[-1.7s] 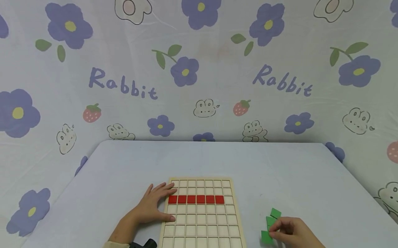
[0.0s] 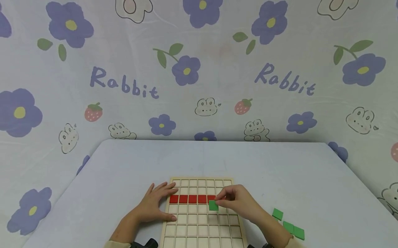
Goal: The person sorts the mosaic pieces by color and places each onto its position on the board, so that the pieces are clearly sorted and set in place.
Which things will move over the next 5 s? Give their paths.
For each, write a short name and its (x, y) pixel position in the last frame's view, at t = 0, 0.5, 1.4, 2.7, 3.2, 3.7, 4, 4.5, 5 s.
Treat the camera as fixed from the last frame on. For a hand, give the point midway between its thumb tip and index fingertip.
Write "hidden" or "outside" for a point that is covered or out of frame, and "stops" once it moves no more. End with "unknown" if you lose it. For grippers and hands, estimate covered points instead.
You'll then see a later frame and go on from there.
green square mosaic tile: (213, 205) (199, 201) (179, 200) (173, 209) stops
right hand: (217, 195) (203, 192) (186, 190) (179, 198) (179, 199) (186, 195) (196, 193) (206, 195) (221, 198)

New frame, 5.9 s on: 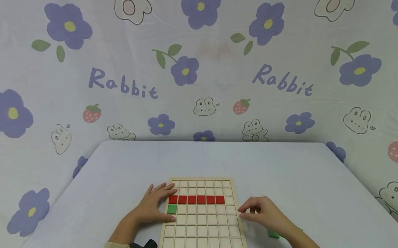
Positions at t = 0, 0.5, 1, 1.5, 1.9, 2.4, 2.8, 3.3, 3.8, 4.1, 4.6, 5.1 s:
green square mosaic tile: (274, 234) (274, 234) (274, 234) (274, 234) (274, 234) (274, 234) (274, 231) (275, 233) (274, 233) (270, 229) (264, 220) (253, 215)
right hand: (239, 205) (249, 210) (256, 213) (266, 217) (270, 219) (271, 223) (271, 224) (271, 224) (270, 221) (266, 216) (261, 209) (252, 204)

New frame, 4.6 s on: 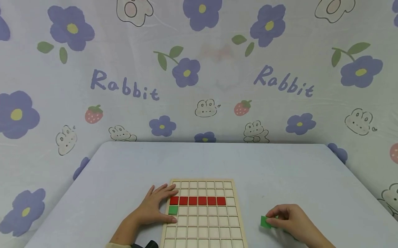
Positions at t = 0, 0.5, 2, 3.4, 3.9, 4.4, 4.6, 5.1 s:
green square mosaic tile: (266, 222) (255, 217) (222, 206) (193, 202) (184, 200) (181, 205) (181, 208) (182, 210)
right hand: (263, 210) (253, 206) (223, 196) (197, 192) (188, 190) (186, 195) (185, 197) (187, 199)

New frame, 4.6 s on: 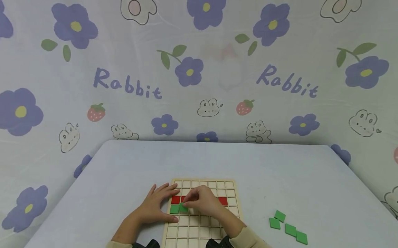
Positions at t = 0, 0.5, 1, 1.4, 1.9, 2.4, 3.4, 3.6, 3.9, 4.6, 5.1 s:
right hand: (188, 197) (189, 199) (190, 199) (192, 197) (196, 195) (207, 195) (230, 204) (237, 205) (244, 206) (260, 205) (268, 208)

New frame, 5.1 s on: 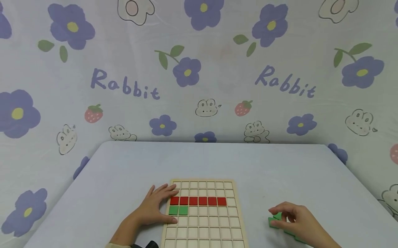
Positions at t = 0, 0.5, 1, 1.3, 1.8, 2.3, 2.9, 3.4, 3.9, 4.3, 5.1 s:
green square mosaic tile: (298, 239) (298, 239) (298, 239) (298, 239) (298, 239) (307, 236) (309, 246) (304, 242) (293, 232) (278, 222) (249, 213)
right hand: (266, 208) (276, 206) (288, 210) (290, 213) (293, 220) (298, 225) (300, 231) (297, 226) (284, 216) (272, 208) (247, 201)

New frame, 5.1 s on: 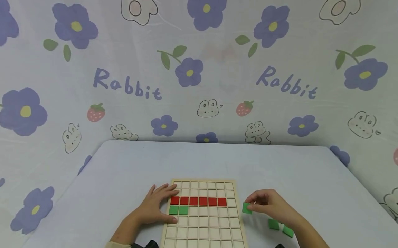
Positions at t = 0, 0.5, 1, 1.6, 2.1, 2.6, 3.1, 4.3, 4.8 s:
green square mosaic tile: (248, 208) (234, 202) (221, 200) (209, 201) (197, 202) (193, 206) (194, 210) stops
right hand: (245, 198) (233, 194) (221, 190) (211, 191) (201, 191) (198, 196) (198, 199) stops

